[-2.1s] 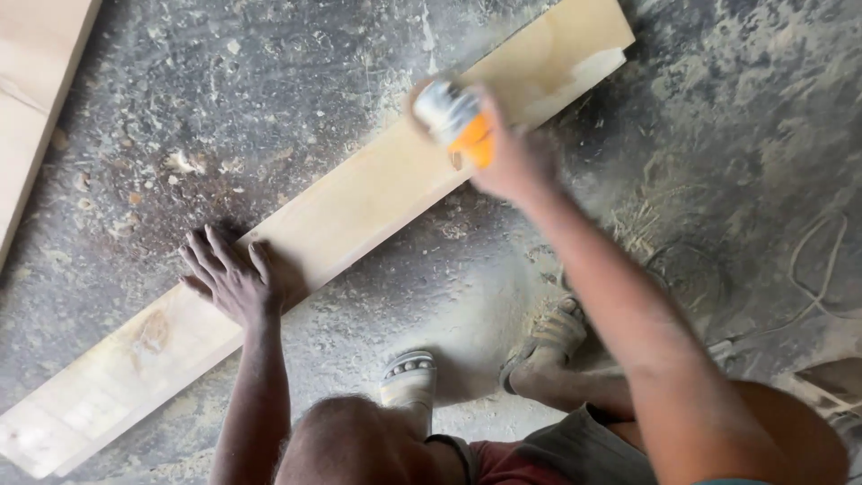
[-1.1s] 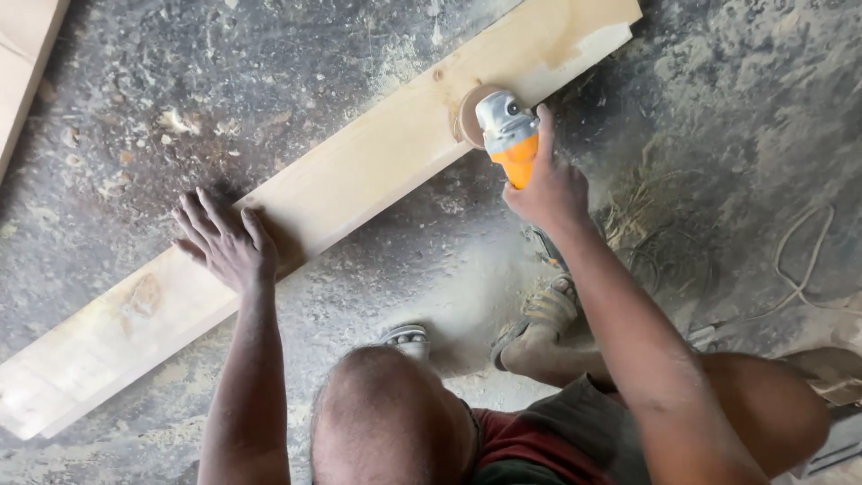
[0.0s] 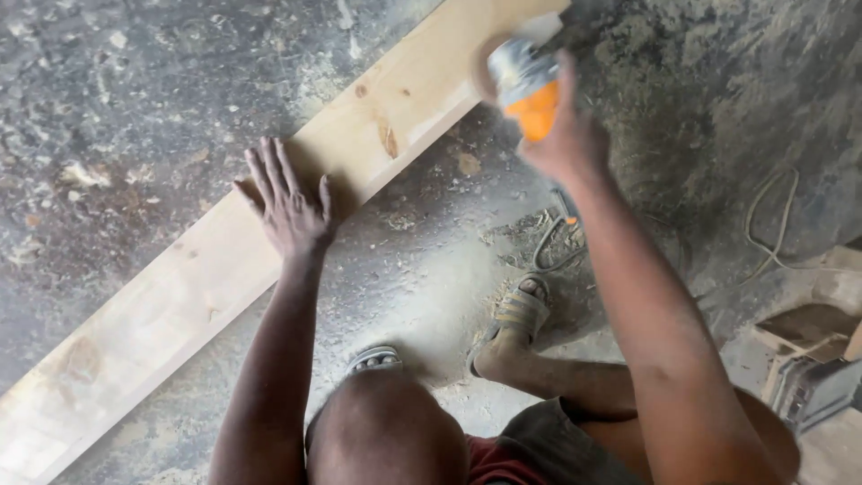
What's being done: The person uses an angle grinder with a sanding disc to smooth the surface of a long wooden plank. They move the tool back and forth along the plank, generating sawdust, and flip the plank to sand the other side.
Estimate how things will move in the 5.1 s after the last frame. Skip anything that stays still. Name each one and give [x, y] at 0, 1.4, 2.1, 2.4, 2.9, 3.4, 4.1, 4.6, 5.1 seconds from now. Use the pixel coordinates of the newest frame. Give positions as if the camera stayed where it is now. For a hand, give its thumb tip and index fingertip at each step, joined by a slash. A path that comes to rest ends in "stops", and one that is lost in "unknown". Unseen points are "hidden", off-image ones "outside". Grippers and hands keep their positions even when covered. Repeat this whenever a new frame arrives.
orange and grey angle grinder: [533, 108] [552, 102] [494, 146] [579, 80] [488, 142] [596, 68] [553, 100] [471, 153] [428, 183]
long wooden plank with filler patches: [263, 236] [273, 218] [268, 225] [264, 224] [267, 225] [270, 217] [268, 218] [262, 224] [251, 231]
left hand: [326, 176]/[272, 143] [340, 188]/[269, 148] [335, 189]/[264, 146] [335, 191]/[260, 148] [331, 189]/[258, 148] [331, 187]/[259, 145] [330, 187]/[256, 143] [331, 188]/[258, 144] [320, 191]/[251, 144]
right hand: [541, 138]/[568, 50] [554, 134]/[582, 48] [504, 172]/[506, 91] [583, 113]/[609, 19] [501, 164]/[498, 84] [601, 108]/[639, 4] [560, 131]/[582, 39] [477, 182]/[486, 97] [447, 206]/[439, 132]

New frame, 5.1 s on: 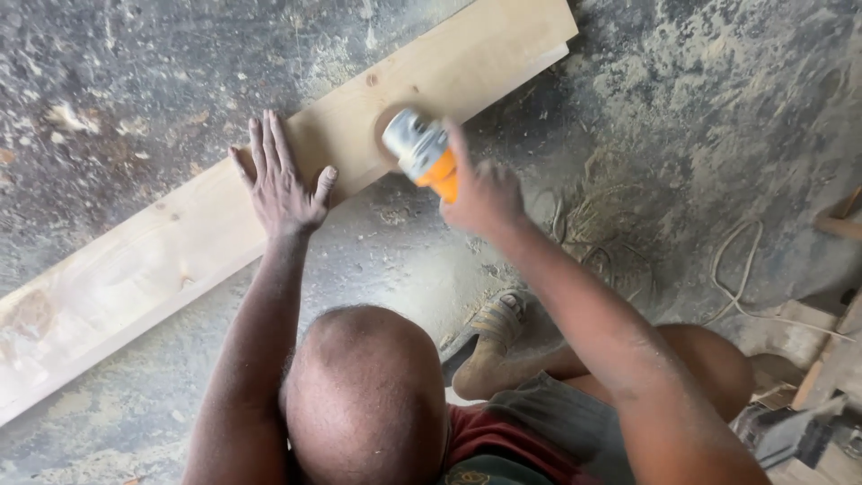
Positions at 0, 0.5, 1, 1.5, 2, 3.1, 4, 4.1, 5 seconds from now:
orange and grey angle grinder: [436, 167] [603, 71] [550, 42] [534, 9] outside [570, 4] [599, 32] [567, 43] [580, 139]
long wooden plank with filler patches: [263, 199] [279, 182] [286, 178] [284, 178] [278, 179] [261, 177] [264, 177] [259, 175] [250, 194]
left hand: [334, 166]/[272, 118] [354, 156]/[281, 109] [360, 149]/[286, 105] [359, 149]/[287, 105] [356, 148]/[285, 103] [345, 143]/[272, 99] [339, 147]/[268, 101] [339, 146]/[268, 99] [344, 179]/[282, 109]
right hand: [453, 193]/[451, 117] [602, 106]/[641, 20] [553, 81]/outside [538, 52]/outside [593, 25]/outside [564, 41]/outside [594, 70]/outside [567, 91]/outside [559, 151]/[605, 108]

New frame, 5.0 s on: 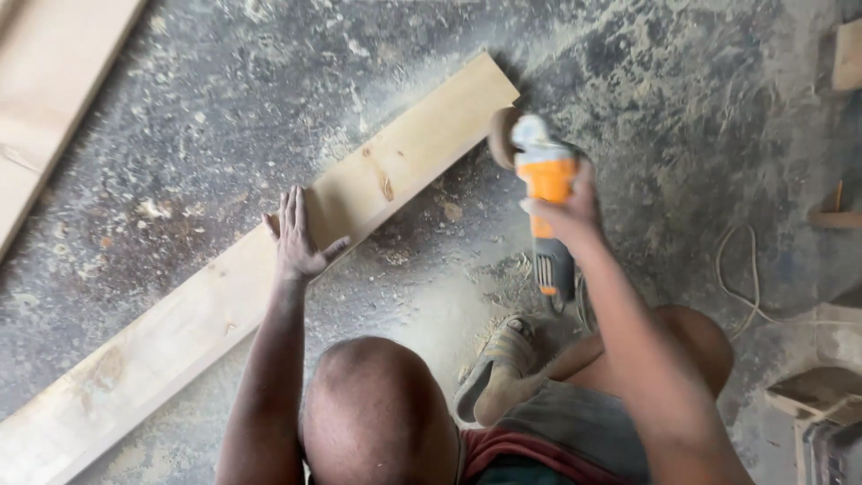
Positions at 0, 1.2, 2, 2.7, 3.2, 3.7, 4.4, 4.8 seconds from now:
orange and grey angle grinder: [545, 189] [622, 160] [611, 161] [394, 227] [331, 258] [375, 233] [493, 152] [404, 213]
long wooden plank with filler patches: [276, 263] [324, 266] [454, 100] [494, 73] [492, 59] [493, 77] [469, 96] [462, 102]
left hand: [354, 242]/[300, 190] [231, 362]/[227, 359] [199, 273]/[95, 255] [330, 221]/[323, 202] [324, 222]/[322, 222] [326, 225]/[328, 209] [316, 224]/[319, 215] [316, 228]/[314, 217]
right hand: [528, 201]/[564, 161] [604, 176]/[623, 137] [609, 179]/[602, 134] [378, 254]/[404, 184] [338, 276]/[323, 220] [379, 246]/[379, 187] [484, 168]/[511, 113] [414, 226]/[405, 169]

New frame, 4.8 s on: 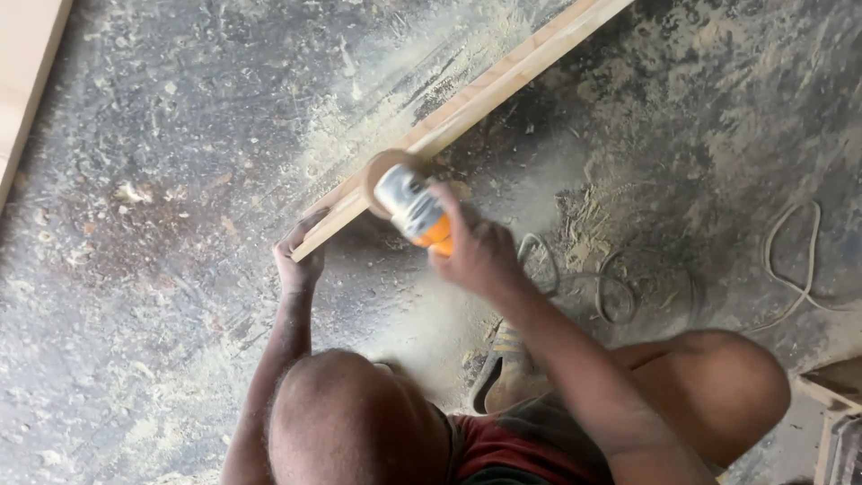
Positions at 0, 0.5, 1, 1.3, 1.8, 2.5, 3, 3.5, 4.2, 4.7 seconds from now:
orange and grey angle grinder: [431, 229] [599, 118] [427, 243] [387, 229] [576, 102] [479, 153] [589, 103] [333, 255] [539, 102] [441, 180]
long wooden plank with filler patches: [498, 88] [499, 82] [445, 107] [429, 118] [421, 129] [415, 129] [369, 136] [282, 236] [287, 231] [293, 226]
left hand: [329, 231]/[326, 220] [324, 233]/[318, 216] [264, 293]/[185, 246] [297, 239]/[280, 231] [292, 235]/[278, 245] [290, 245]/[280, 249] [237, 274]/[223, 278] [285, 252]/[259, 236] [276, 260]/[266, 251] [275, 265]/[260, 254]
right hand: [442, 242]/[435, 182] [589, 128]/[648, 53] [427, 266]/[436, 201] [399, 250]/[370, 196] [575, 132]/[600, 52] [484, 171]/[483, 111] [572, 114]/[644, 30] [349, 267]/[304, 237] [527, 123]/[552, 58] [456, 195]/[429, 143]

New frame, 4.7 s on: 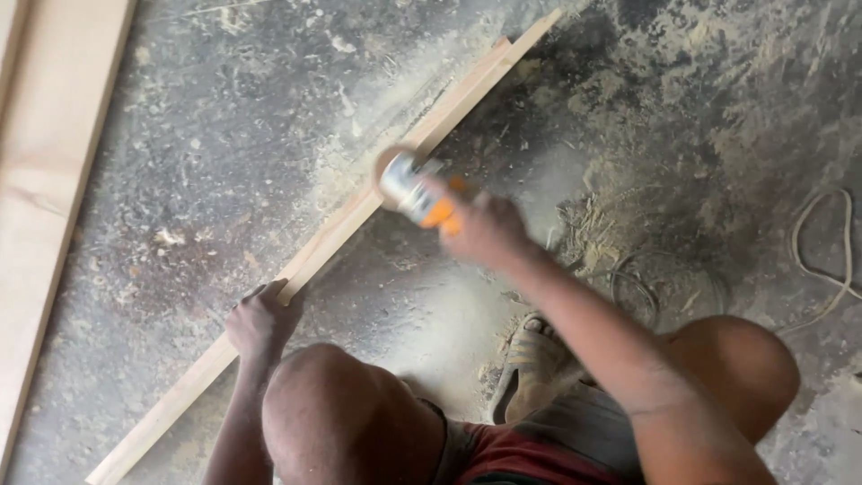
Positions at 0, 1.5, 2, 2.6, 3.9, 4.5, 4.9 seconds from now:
orange and grey angle grinder: [436, 207] [592, 190] [623, 170] [584, 183] [329, 228] [444, 150] [305, 237]
long wooden plank with filler patches: [312, 259] [321, 266] [321, 276] [525, 54] [482, 93] [497, 87] [499, 83]
left hand: [297, 296]/[284, 287] [329, 317]/[309, 271] [205, 371]/[169, 363] [388, 192]/[370, 152] [337, 269]/[285, 246] stops
right hand: [452, 221]/[421, 174] [560, 196]/[616, 136] [622, 160]/[598, 146] [589, 193]/[560, 175] [344, 250]/[329, 184] [444, 181]/[463, 108] [335, 256]/[306, 193]

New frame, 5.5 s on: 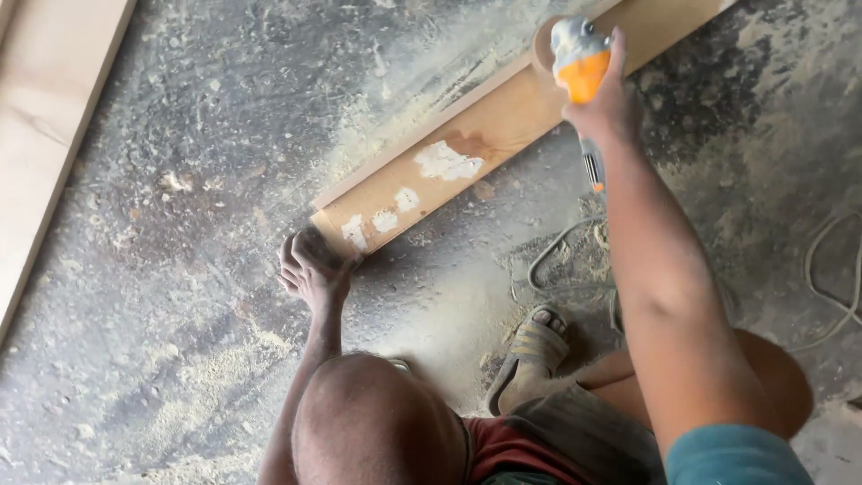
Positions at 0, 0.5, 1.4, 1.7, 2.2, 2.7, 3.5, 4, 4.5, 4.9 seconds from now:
orange and grey angle grinder: [583, 78] [532, 212] [388, 246] [466, 177] [380, 228] [491, 127] [646, 22] [605, 45] outside [547, 107]
long wooden plank with filler patches: [552, 88] [576, 81] [405, 201] [406, 202] [407, 196] [397, 200] [419, 191] stops
left hand: [362, 256]/[299, 235] [368, 181]/[366, 174] [251, 228]/[224, 220] [247, 233]/[219, 225] [240, 231]/[216, 218] [333, 155]/[311, 137] [377, 139]/[351, 111] [381, 139]/[355, 111] [377, 140]/[349, 111] [367, 147]/[341, 113]
right hand: [587, 114]/[621, 30] [520, 212]/[569, 183] [402, 263]/[394, 206] [467, 203]/[489, 139] [398, 250]/[387, 185] [502, 159]/[511, 80] [642, 58]/outside [606, 80]/outside [683, 33]/outside [545, 136]/[570, 52]

